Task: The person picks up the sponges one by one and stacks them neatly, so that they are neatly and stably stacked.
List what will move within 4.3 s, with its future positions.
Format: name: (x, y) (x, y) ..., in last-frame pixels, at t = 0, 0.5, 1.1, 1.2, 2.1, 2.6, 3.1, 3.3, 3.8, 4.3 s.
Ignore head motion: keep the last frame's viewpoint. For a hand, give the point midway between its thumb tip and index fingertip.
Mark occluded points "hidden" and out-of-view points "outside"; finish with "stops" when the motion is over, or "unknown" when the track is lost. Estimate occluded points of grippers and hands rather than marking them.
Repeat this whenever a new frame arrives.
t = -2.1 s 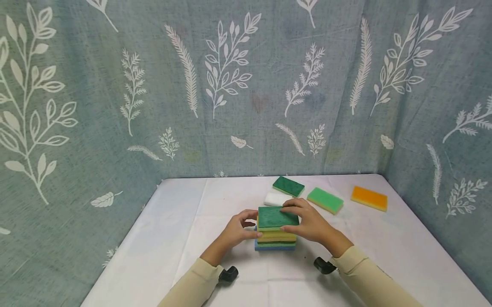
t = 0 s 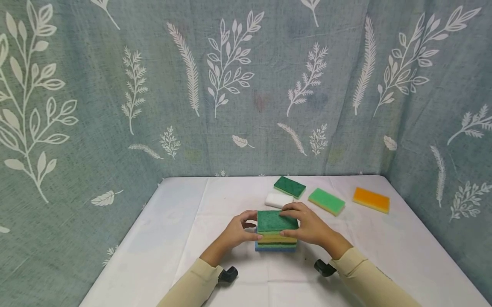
light green sponge: (327, 201) (327, 201) (327, 201) (326, 201) (326, 201) (325, 201) (323, 202) (320, 201) (311, 199) (300, 202)
right hand: (270, 224) (279, 215) (307, 203) (309, 202) (317, 203) (317, 203) (315, 204) (312, 203) (304, 202) (294, 206)

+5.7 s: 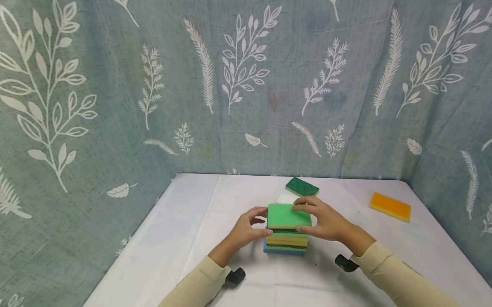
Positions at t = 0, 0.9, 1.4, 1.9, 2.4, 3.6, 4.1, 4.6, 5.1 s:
right hand: (284, 218) (284, 221) (284, 222) (284, 222) (305, 208) (375, 208) (381, 210) stops

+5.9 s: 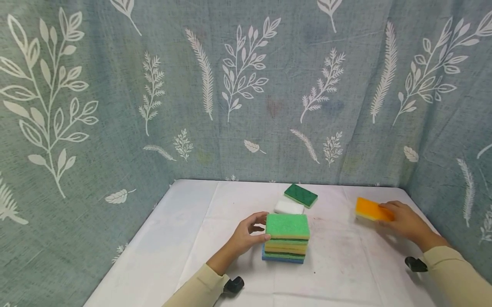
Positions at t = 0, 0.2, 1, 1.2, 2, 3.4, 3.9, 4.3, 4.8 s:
orange sponge: (375, 211) (373, 213) (354, 209) (349, 209) (331, 207) (307, 213) (300, 216) (297, 217) (291, 218)
right hand: (368, 214) (365, 216) (346, 213) (342, 213) (324, 211) (300, 215) (294, 218) (290, 220) (284, 220)

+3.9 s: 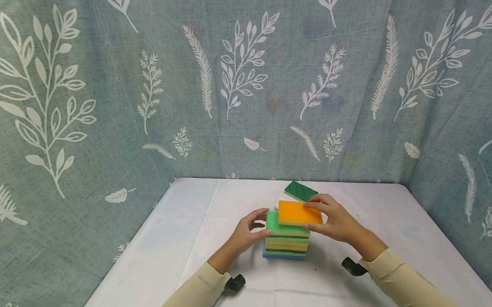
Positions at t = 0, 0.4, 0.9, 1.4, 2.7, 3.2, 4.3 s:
orange sponge: (300, 214) (297, 214) (291, 216) (289, 217) stops
right hand: (294, 216) (290, 217) (284, 218) (283, 219) (281, 219) (291, 205) (300, 199)

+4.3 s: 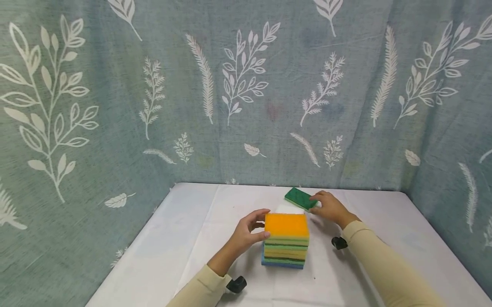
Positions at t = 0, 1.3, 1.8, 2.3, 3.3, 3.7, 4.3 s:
dark green scouring sponge: (301, 199) (302, 200) (308, 200) (317, 203) (309, 201) (306, 197) (300, 199)
right hand: (300, 205) (299, 204) (305, 204) (313, 205) (307, 203) (304, 201) (300, 202)

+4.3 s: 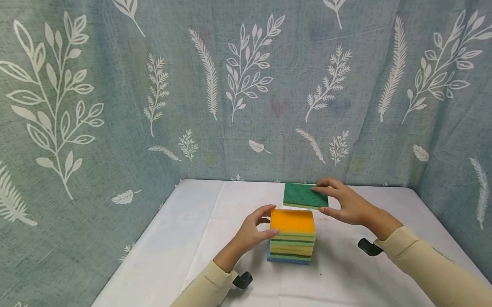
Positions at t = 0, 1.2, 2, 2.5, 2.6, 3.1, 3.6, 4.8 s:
dark green scouring sponge: (306, 196) (296, 212) (293, 215) stops
right hand: (305, 199) (298, 214) (295, 218) (294, 219) (294, 219) (295, 221) (295, 220) (293, 208)

